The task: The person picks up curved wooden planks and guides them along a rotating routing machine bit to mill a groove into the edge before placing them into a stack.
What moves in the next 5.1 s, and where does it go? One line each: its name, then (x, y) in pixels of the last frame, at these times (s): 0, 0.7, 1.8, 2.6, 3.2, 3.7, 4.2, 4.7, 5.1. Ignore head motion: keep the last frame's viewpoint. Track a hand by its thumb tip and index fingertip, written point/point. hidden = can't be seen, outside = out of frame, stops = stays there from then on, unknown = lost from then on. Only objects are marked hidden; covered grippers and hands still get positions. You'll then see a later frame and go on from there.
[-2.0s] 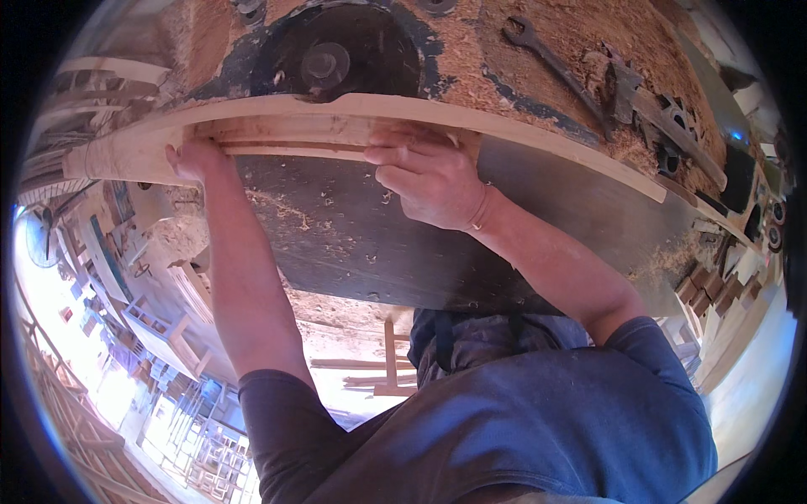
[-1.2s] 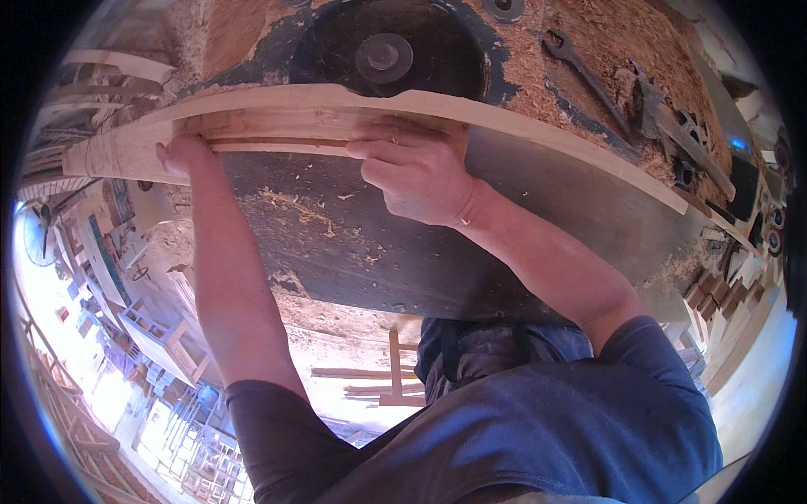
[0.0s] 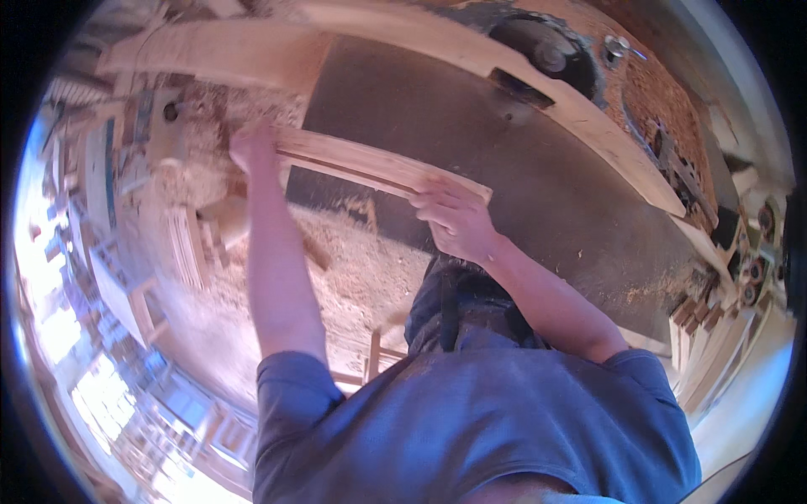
curved grooved wooden plank: (376, 168) (388, 298) (235, 291) (173, 248) stops
curved grooved wooden plank with knots: hidden hidden hidden hidden hidden (553, 432) (553, 432) (551, 433) (527, 453)
left hand: (269, 121)/(261, 125) (300, 313)/(279, 298) (297, 351)/(303, 344) (296, 343)/(308, 344) (309, 354)/(318, 348) (481, 331)/(485, 323) (530, 377)/(551, 360) (580, 402)/(581, 385) (518, 436)/(546, 421)
right hand: (430, 212)/(426, 216) (496, 285)/(473, 263) (245, 285)/(247, 271) (193, 241)/(177, 228) (235, 245)/(235, 241) (375, 353)/(381, 354) (439, 366)/(445, 359) (462, 410)/(467, 402) (499, 441)/(505, 425)

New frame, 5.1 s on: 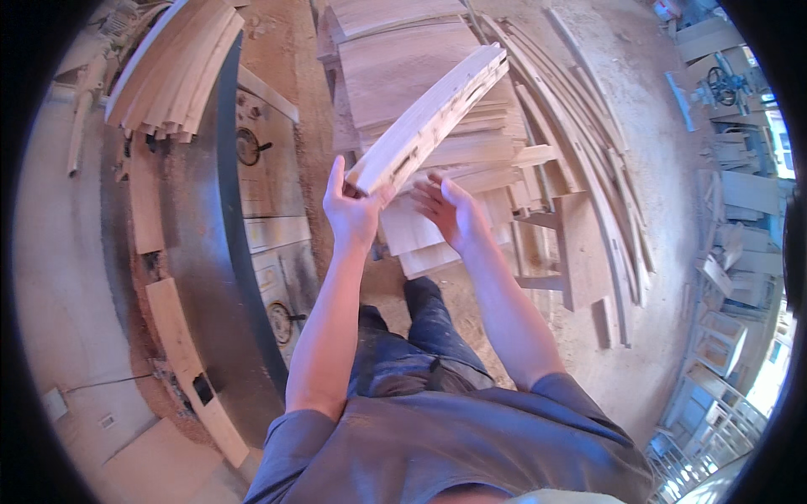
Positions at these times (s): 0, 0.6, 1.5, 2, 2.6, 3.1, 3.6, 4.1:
curved grooved wooden plank with knots: (429, 121) (302, 249) (224, 344) (204, 335) (207, 330) (223, 334) (226, 338) (222, 348)
left hand: (391, 187)/(351, 160) (305, 339)/(271, 330) (252, 399)/(260, 404) (235, 398)/(240, 397) (247, 389)/(256, 404) (241, 400)/(251, 411) (239, 404)/(253, 414) (237, 409)/(249, 421)
right hand: (447, 180)/(429, 177) (320, 225)/(294, 219) (208, 278)/(186, 266) (188, 269)/(184, 263) (177, 263)/(170, 273) (184, 281)/(184, 294) (185, 289)/(183, 303) (184, 293)/(183, 309)

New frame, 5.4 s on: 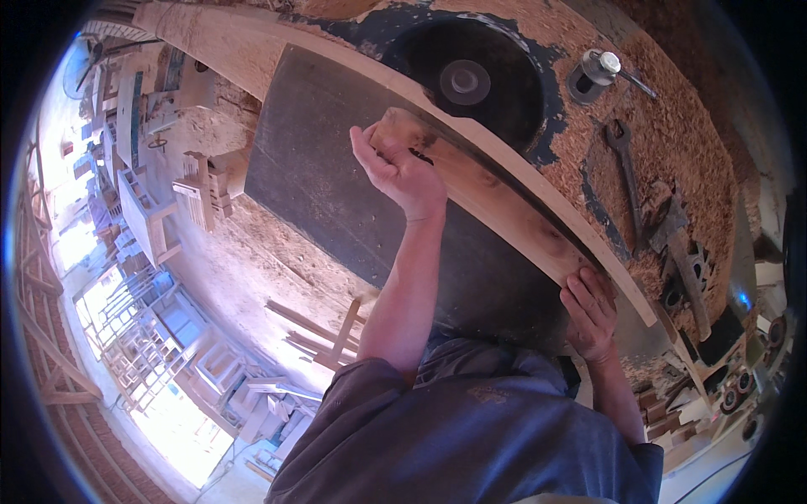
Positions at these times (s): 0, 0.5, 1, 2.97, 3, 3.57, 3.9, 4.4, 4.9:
curved grooved wooden plank with knots: (497, 202) (502, 197) (503, 190) (485, 168) (479, 166) (430, 136) (432, 133) (409, 117) (383, 99)
left hand: (384, 136)/(357, 128) (388, 125)/(360, 113) (391, 118)/(357, 108) (390, 119)/(375, 101) (386, 117)/(372, 98) (334, 89)/(327, 75) (335, 81)/(331, 68) (319, 70)/(317, 58) (310, 73)/(303, 71)
right hand: (576, 302)/(566, 293) (579, 297)/(569, 287) (584, 286)/(570, 278) (526, 248)/(522, 240) (523, 246)/(520, 238) (477, 220)/(476, 214) (466, 208)/(465, 200) (443, 191)/(444, 184) (422, 174)/(421, 166)

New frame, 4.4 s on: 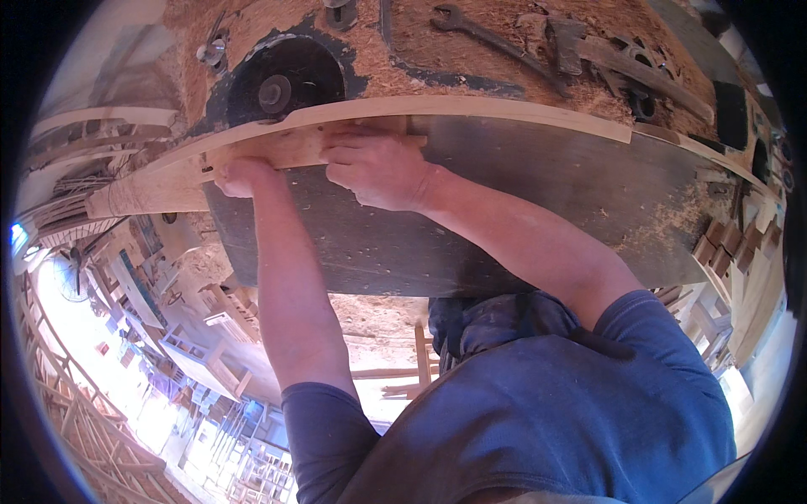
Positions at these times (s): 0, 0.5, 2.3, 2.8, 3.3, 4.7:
curved grooved wooden plank with knots: (300, 147) (284, 149) (285, 136) (264, 144) (264, 180) (500, 160)
left hand: (226, 164)/(222, 156) (232, 170)/(228, 172) (219, 151)/(220, 142) (209, 158)/(207, 157) (216, 173)/(205, 176) (427, 248)/(405, 230)
right hand: (350, 179)/(344, 174) (327, 179)/(321, 174) (311, 176)/(301, 171) (308, 177)/(296, 174) (322, 252)/(306, 250) (647, 191)/(633, 174)

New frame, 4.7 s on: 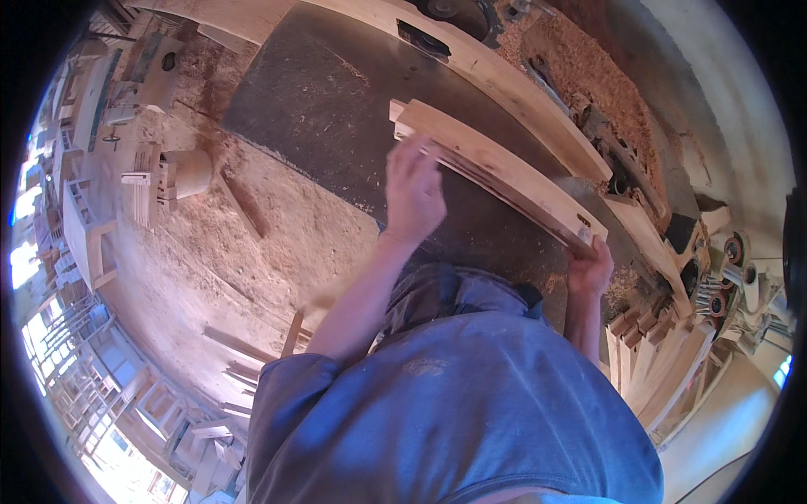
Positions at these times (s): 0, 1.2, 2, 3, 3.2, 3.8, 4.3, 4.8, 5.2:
curved grooved wooden plank with knots: (501, 170) (488, 149) (525, 137) (493, 123) (488, 118) (448, 94) (423, 75) (405, 62) (382, 54)
left hand: (435, 175)/(439, 145) (400, 112)/(374, 88) (477, 113)/(444, 106) (428, 91)/(402, 80) (424, 84)/(397, 75) (381, 59)/(365, 50) (358, 44)/(338, 35) (341, 35)/(323, 28) (315, 31)/(302, 22)
right hand: (598, 240)/(591, 228) (584, 214)/(590, 209) (578, 213)/(570, 200) (544, 192)/(540, 178) (541, 184)/(534, 172) (499, 151)/(498, 144) (471, 126)/(473, 122) (451, 109)/(454, 107) (426, 92)/(426, 87)

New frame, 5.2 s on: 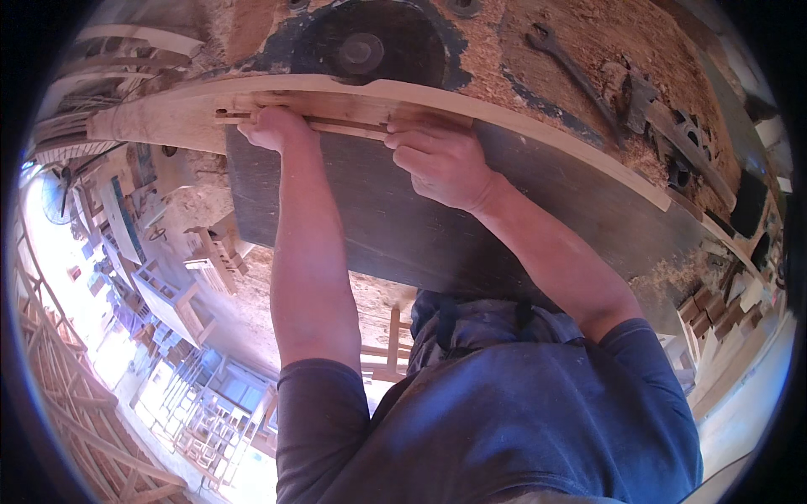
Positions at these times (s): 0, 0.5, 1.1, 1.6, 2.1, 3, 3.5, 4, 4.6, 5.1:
curved grooved wooden plank with knots: (343, 112) (324, 111) (311, 111) (296, 160) (305, 224) (287, 309) (233, 279) (188, 247) (202, 257) (207, 253)
left hand: (263, 112)/(246, 105) (249, 113)/(231, 110) (244, 101)/(229, 116) (263, 142)/(222, 146) (273, 205)/(241, 219) (278, 301)/(274, 314) (264, 312)/(261, 313) (334, 359)/(342, 360) (274, 334)/(286, 336) (272, 327)/(286, 328)
right hand: (410, 160)/(406, 158) (390, 152)/(386, 153) (373, 161)/(364, 160) (402, 262)/(391, 266) (405, 262)/(408, 219) (339, 320)/(309, 288) (253, 287)/(247, 274) (198, 246)/(191, 232) (213, 257)/(202, 242) (223, 257)/(216, 244)

